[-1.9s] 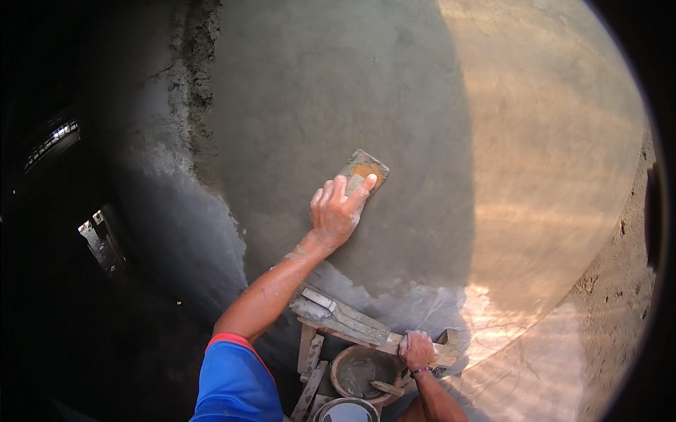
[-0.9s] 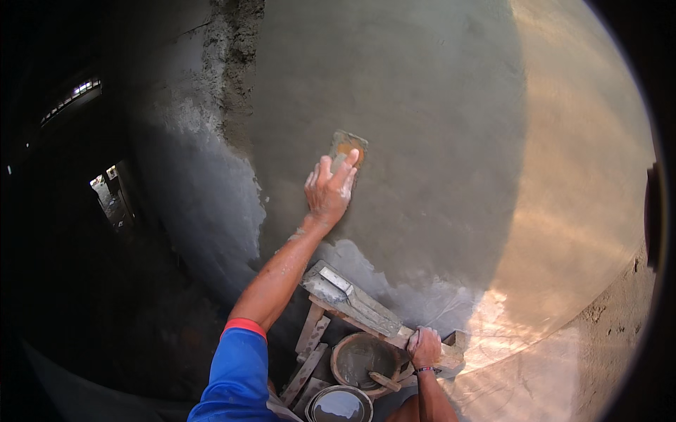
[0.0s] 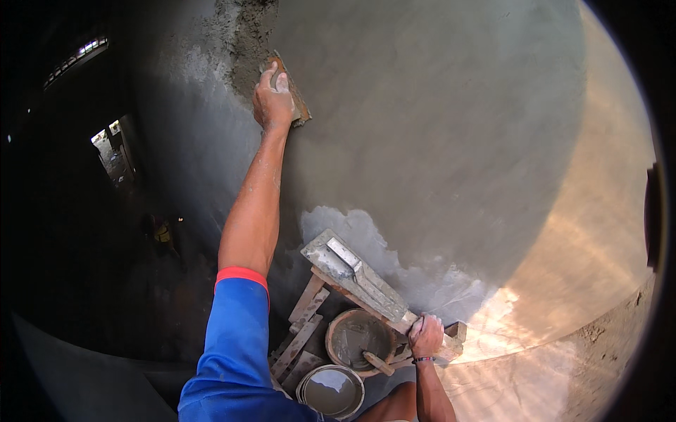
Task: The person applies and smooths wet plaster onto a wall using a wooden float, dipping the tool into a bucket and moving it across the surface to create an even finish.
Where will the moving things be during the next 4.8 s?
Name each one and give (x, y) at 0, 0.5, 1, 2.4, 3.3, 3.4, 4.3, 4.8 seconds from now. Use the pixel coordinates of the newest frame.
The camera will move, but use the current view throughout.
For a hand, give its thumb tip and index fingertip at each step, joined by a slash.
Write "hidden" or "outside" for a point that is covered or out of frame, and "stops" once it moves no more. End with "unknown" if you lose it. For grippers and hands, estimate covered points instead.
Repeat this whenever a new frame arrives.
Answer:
wooden plastering float: (285, 91) (331, 157) (403, 222) (453, 192) (502, 123) (518, 118) (455, 237) (459, 206)
left hand: (283, 75)/(274, 65) (337, 153)/(329, 135) (415, 226)/(408, 202) (458, 202)/(470, 175) (510, 137)/(517, 107) (524, 133)/(530, 104) (458, 235)/(477, 217) (464, 209)/(479, 185)

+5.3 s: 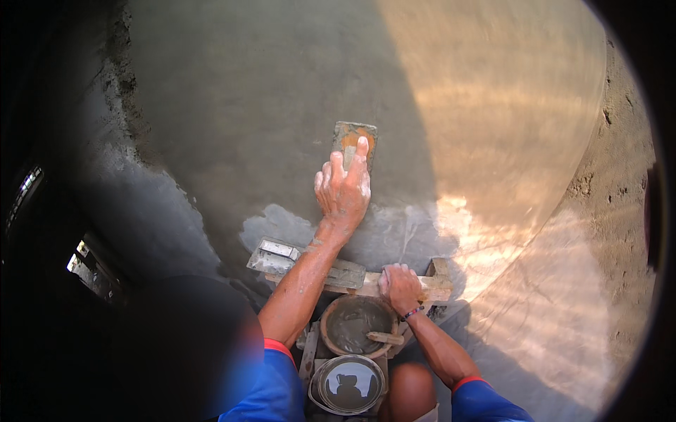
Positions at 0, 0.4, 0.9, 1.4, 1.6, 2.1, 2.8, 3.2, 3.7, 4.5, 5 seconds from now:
wooden plastering float: (351, 160) (337, 46) (374, 222) (357, 242) (359, 255) (357, 275) (351, 304) (334, 308) (336, 290) (235, 137) (261, 75)
left hand: (357, 167)/(358, 137) (352, 49)/(344, 20) (379, 234)/(381, 208) (366, 256)/(355, 237) (367, 268)/(360, 249) (361, 290)/(354, 270) (356, 308)/(347, 289) (334, 302)/(322, 284) (340, 289)/(324, 271) (239, 129)/(219, 111) (270, 60)/(258, 43)
right hand: (381, 277)/(385, 273) (381, 278)/(383, 273) (381, 275)/(385, 271) (408, 244)/(405, 230) (402, 239)/(395, 223) (401, 265)/(387, 254) (389, 289)/(386, 283) (405, 280)/(402, 278) (317, 112)/(300, 98) (352, 233)/(341, 215) (394, 289)/(390, 273)

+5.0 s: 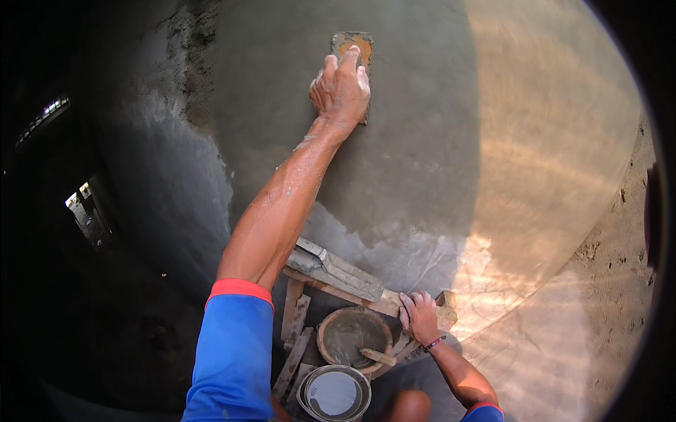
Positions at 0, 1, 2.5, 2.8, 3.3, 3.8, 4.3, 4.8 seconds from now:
wooden plastering float: (350, 77) (343, 85) (399, 16) outside (359, 4) outside (286, 29) (395, 35)
left hand: (363, 67)/(355, 47) (352, 80)/(349, 61) (401, 20)/(401, 0) outside (356, 3)/outside outside (290, 8)/(277, 0) (408, 34)/(408, 16)

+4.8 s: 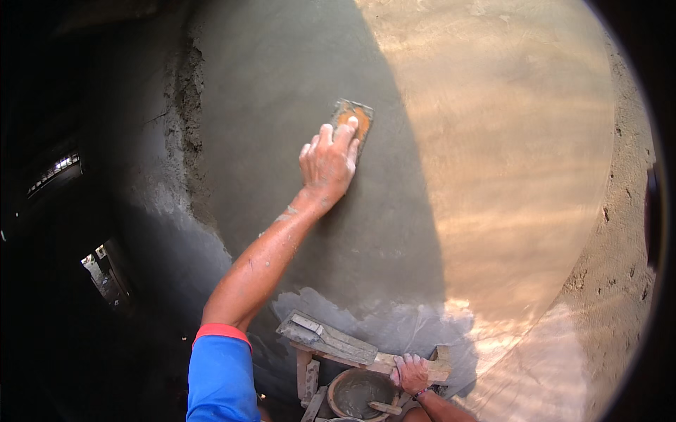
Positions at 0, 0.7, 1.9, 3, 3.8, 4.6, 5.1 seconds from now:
wooden plastering float: (345, 139) (443, 84) (412, 301) (409, 379) (406, 319) (461, 319) (470, 332)
left hand: (356, 135)/(354, 116) (455, 89)/(454, 81) (415, 308)/(428, 293) (390, 384)/(401, 356) (298, 390)/(297, 370) (419, 290)/(422, 262) (413, 291)/(420, 268)
right hand: (394, 372)/(397, 358) (392, 372)/(395, 357) (395, 370)/(397, 355) (415, 369)/(392, 365) (421, 321)/(408, 309) (468, 327)/(477, 309) (470, 330)/(483, 315)

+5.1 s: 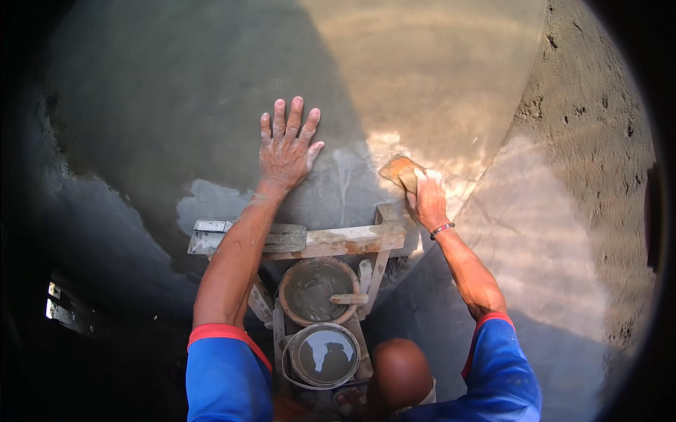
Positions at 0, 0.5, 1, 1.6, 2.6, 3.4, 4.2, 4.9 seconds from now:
wooden plastering float: (413, 181) (403, 156) (448, 127) (464, 111) (458, 93) (371, 159) (199, 137) (238, 187)
right hand: (412, 181)/(422, 158) (403, 169)/(400, 140) (435, 144)/(447, 122) (457, 119)/(476, 112) (448, 99)/(470, 95) (389, 166)/(376, 139) (213, 142)/(201, 129) (242, 188)/(226, 179)

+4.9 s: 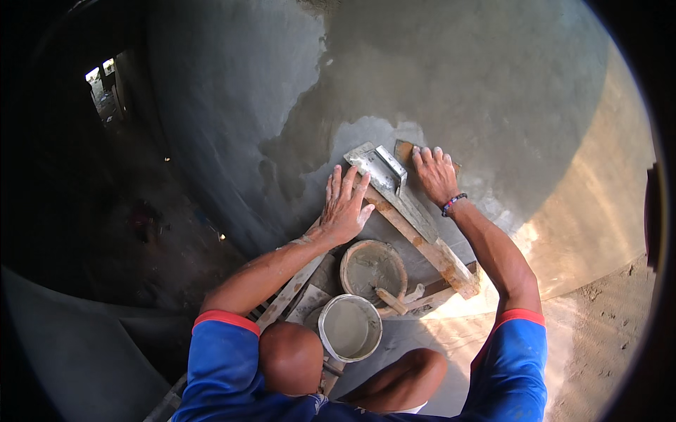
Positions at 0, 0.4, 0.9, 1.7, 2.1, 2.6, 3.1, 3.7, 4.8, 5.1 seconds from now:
wooden plastering float: (425, 159) (419, 156) (405, 124) (513, 175) (477, 241) (350, 322) (376, 325) (362, 277) (438, 264) (545, 176)
left hand: (369, 208)/(366, 173) (394, 236)/(399, 204) (415, 268)/(433, 237) (405, 265)/(429, 240) (333, 256)/(334, 229) (329, 315)/(329, 302) (324, 316)/(324, 302) (322, 316)/(322, 301) (321, 312)/(322, 298) (320, 310)/(324, 297)
right hand: (427, 162)/(422, 145) (423, 162)/(418, 144) (409, 132)/(403, 113) (514, 190)/(518, 162) (479, 249)/(486, 223) (351, 331)/(348, 323) (380, 316)/(378, 314) (371, 271)/(367, 270) (450, 268)/(436, 259) (552, 197)/(541, 174)

